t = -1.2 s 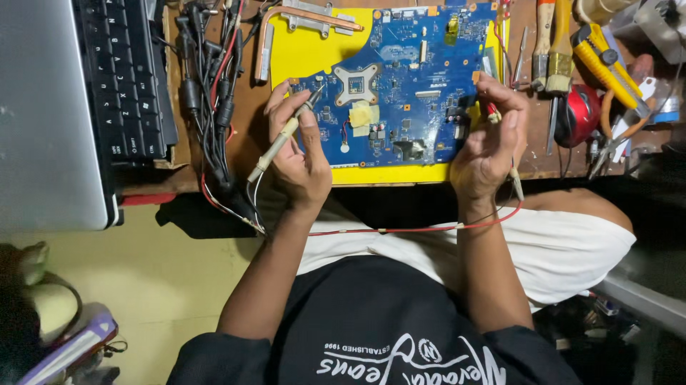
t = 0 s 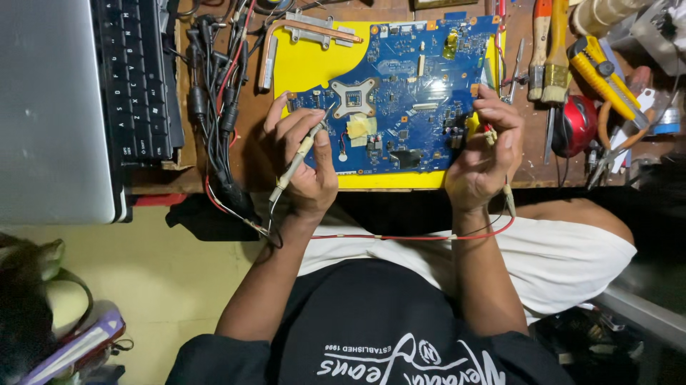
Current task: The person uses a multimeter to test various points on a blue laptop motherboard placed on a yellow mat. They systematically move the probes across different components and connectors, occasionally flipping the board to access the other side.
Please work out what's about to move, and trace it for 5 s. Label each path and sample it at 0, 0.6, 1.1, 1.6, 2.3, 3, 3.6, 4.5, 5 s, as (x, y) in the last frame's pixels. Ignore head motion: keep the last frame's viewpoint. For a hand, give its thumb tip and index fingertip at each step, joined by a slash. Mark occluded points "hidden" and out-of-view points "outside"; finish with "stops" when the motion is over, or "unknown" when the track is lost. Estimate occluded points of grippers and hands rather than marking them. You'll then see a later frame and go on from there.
multimeter probe with black lead: (297, 158) (310, 171) (308, 173) (307, 172) (306, 172) (306, 170) (303, 160) (375, 86) (378, 86)
multimeter probe with red lead: (497, 158) (498, 164) (496, 165) (496, 164) (496, 165) (495, 163) (491, 153) (456, 110) (451, 109)
left hand: (324, 127)/(328, 109) (342, 137)/(346, 121) (333, 141)/(337, 126) (334, 141)/(338, 125) (332, 141)/(336, 126) (333, 142)/(337, 124) (336, 132)/(339, 119) (401, 87)/(406, 73) (404, 82)/(408, 73)
right hand: (506, 138)/(484, 117) (501, 140)/(482, 120) (503, 142)/(481, 122) (501, 140)/(481, 120) (499, 142)/(480, 120) (498, 140)/(479, 120) (494, 123)/(471, 109) (422, 90)/(425, 79) (417, 89)/(419, 80)

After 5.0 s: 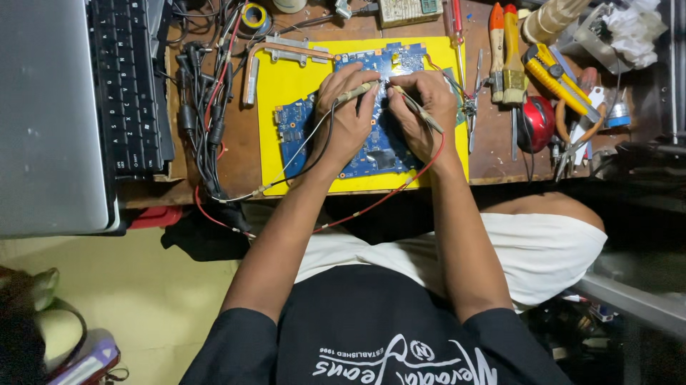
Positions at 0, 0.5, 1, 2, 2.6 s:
multimeter probe with black lead: (353, 93) (353, 92) (355, 91) (292, 171) (305, 178)
multimeter probe with red lead: (420, 110) (418, 110) (418, 110) (419, 168) (387, 198)
left hand: (376, 88)/(379, 80) (377, 87)/(380, 78) (378, 86)/(381, 78) (319, 156)/(321, 147) (338, 165)/(340, 160)
right hand: (388, 94)/(389, 86) (388, 93)/(389, 86) (390, 92)/(388, 88) (397, 132)/(399, 123) (347, 174)/(353, 170)

